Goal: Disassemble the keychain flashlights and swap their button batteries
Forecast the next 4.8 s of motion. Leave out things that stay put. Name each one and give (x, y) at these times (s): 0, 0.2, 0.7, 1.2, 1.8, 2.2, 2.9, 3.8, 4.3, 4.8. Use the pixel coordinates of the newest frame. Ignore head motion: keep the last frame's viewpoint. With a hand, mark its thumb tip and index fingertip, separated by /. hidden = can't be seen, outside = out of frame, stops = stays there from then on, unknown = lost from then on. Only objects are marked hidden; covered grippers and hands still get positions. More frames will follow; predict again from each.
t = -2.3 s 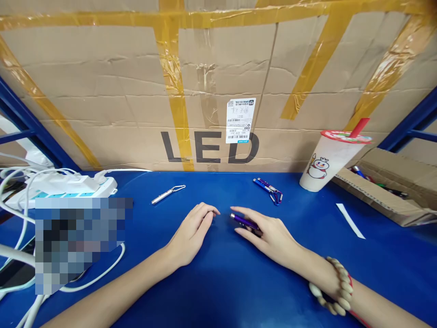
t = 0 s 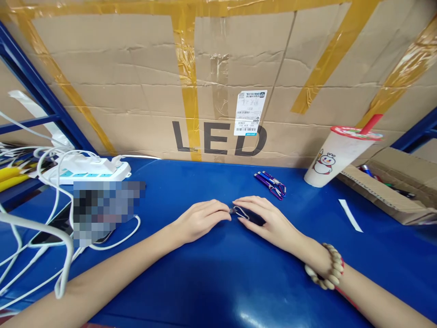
silver keychain flashlight: (230, 211) (233, 221) (237, 220) (239, 212) (247, 223) (243, 218) (244, 214) (251, 204) (251, 209) (249, 210)
silver end cap with carabiner clip: (241, 212) (247, 219) (252, 229) hidden hidden hidden hidden hidden hidden hidden
left hand: (224, 217)/(230, 219) (234, 232)/(234, 229) (230, 220)/(232, 219) (229, 213)/(232, 208) (235, 225)/(234, 222) (233, 222)/(234, 219) (234, 216)/(234, 207) (221, 199)/(227, 202) stops
right hand: (241, 219)/(233, 205) (240, 226)/(232, 207) (240, 223)/(231, 215) (242, 218)/(235, 211) (238, 230)/(244, 230) (241, 223)/(236, 220) (241, 220)/(234, 213) (246, 211)/(238, 203) (245, 216)/(236, 205) (246, 216)/(239, 211)

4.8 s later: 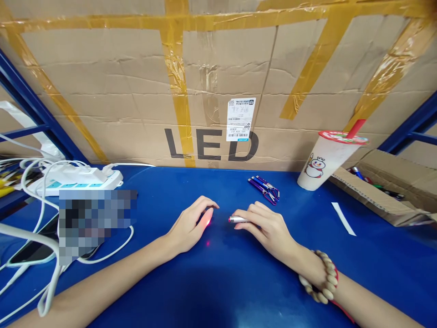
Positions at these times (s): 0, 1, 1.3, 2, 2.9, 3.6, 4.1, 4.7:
right hand: (238, 225)/(231, 219) (237, 226)/(228, 219) (236, 228)/(228, 221) (232, 233)/(231, 229) (234, 231)/(234, 230) stops

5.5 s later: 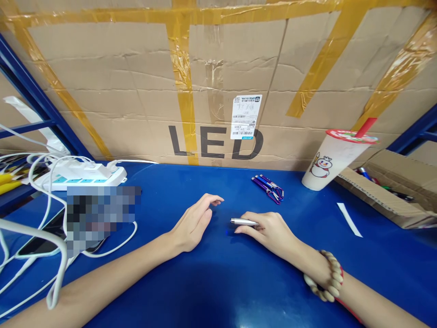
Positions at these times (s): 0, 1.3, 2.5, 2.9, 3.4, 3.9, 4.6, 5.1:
silver keychain flashlight: (244, 222) (246, 226) (244, 219) (244, 220) (246, 197) (253, 183) (250, 185) (250, 185)
left hand: (212, 208)/(224, 202) (213, 209)/(223, 202) (214, 210)/(225, 204) (214, 209)/(224, 201) (218, 214)/(228, 206) (222, 216)/(229, 207) (222, 219)/(228, 209) (223, 219)/(229, 211)
right hand: (235, 229)/(238, 228) (234, 232)/(238, 232) (235, 224)/(243, 227) (237, 217)/(244, 230) (257, 205)/(251, 206) (256, 198)/(252, 191) (262, 193)/(258, 181) (264, 194)/(254, 184)

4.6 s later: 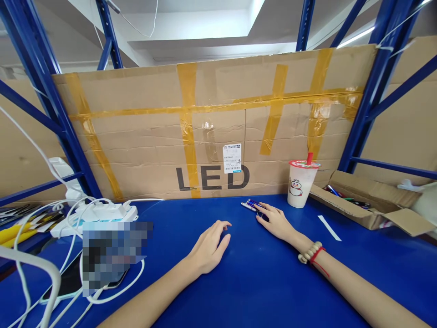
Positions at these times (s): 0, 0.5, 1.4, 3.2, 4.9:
right hand: (257, 215)/(252, 205) (259, 214)/(250, 208) (250, 220)/(244, 213) unknown

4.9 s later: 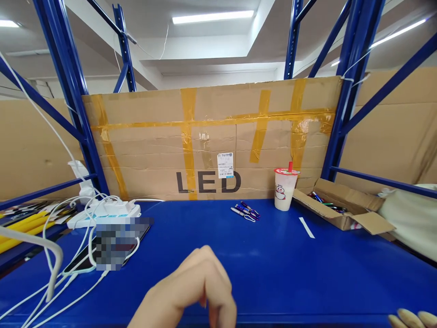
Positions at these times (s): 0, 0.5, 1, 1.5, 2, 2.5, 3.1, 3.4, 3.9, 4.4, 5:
silver keychain flashlight: (237, 211) (237, 211) (237, 211) (234, 209) (184, 222) (178, 221) (201, 220) (216, 221) (219, 222) (221, 226) (214, 232)
blue keychain flashlight: (241, 209) (241, 209) (241, 209) (239, 207) (212, 210) (182, 214) (193, 209) (191, 211) (191, 210) (186, 214) (186, 214)
blue keychain flashlight: (245, 207) (245, 207) (245, 207) (225, 208) (203, 209) (179, 210) (182, 209) (187, 207) (188, 207) (182, 211) (182, 211)
silver end cap with carabiner clip: (249, 218) (249, 218) (249, 218) hidden hidden hidden (210, 220) (229, 224) (234, 226) (231, 229) (222, 233)

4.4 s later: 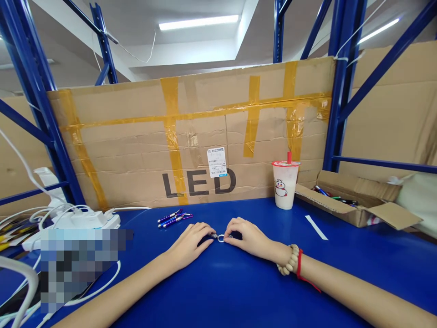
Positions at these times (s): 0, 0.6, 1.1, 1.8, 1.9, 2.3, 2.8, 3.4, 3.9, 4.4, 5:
silver keychain flashlight: (212, 235) (200, 243) (197, 245) hidden hidden hidden (194, 249) (196, 256) stops
silver end cap with carabiner clip: (222, 238) (201, 243) (197, 239) (190, 250) (193, 251) (198, 248) (198, 239) stops
left hand: (212, 240)/(216, 237) (203, 242)/(205, 246) (207, 237)/(204, 257) (207, 242)/(202, 263) (207, 242)/(202, 263) (209, 243)/(206, 264) (209, 239)/(209, 250) (216, 253)/(218, 251) (216, 255)/(214, 256) (216, 253)/(217, 255) (215, 246)/(219, 250)
right hand: (223, 239)/(224, 240) (217, 251)/(218, 251) (213, 242)/(208, 239) (210, 258)/(205, 254) (211, 259)/(207, 256) (213, 252)/(215, 259) (215, 242)/(214, 249) (214, 245)/(211, 252) (214, 247)/(209, 252) (214, 244)/(209, 249) (215, 243)/(210, 246)

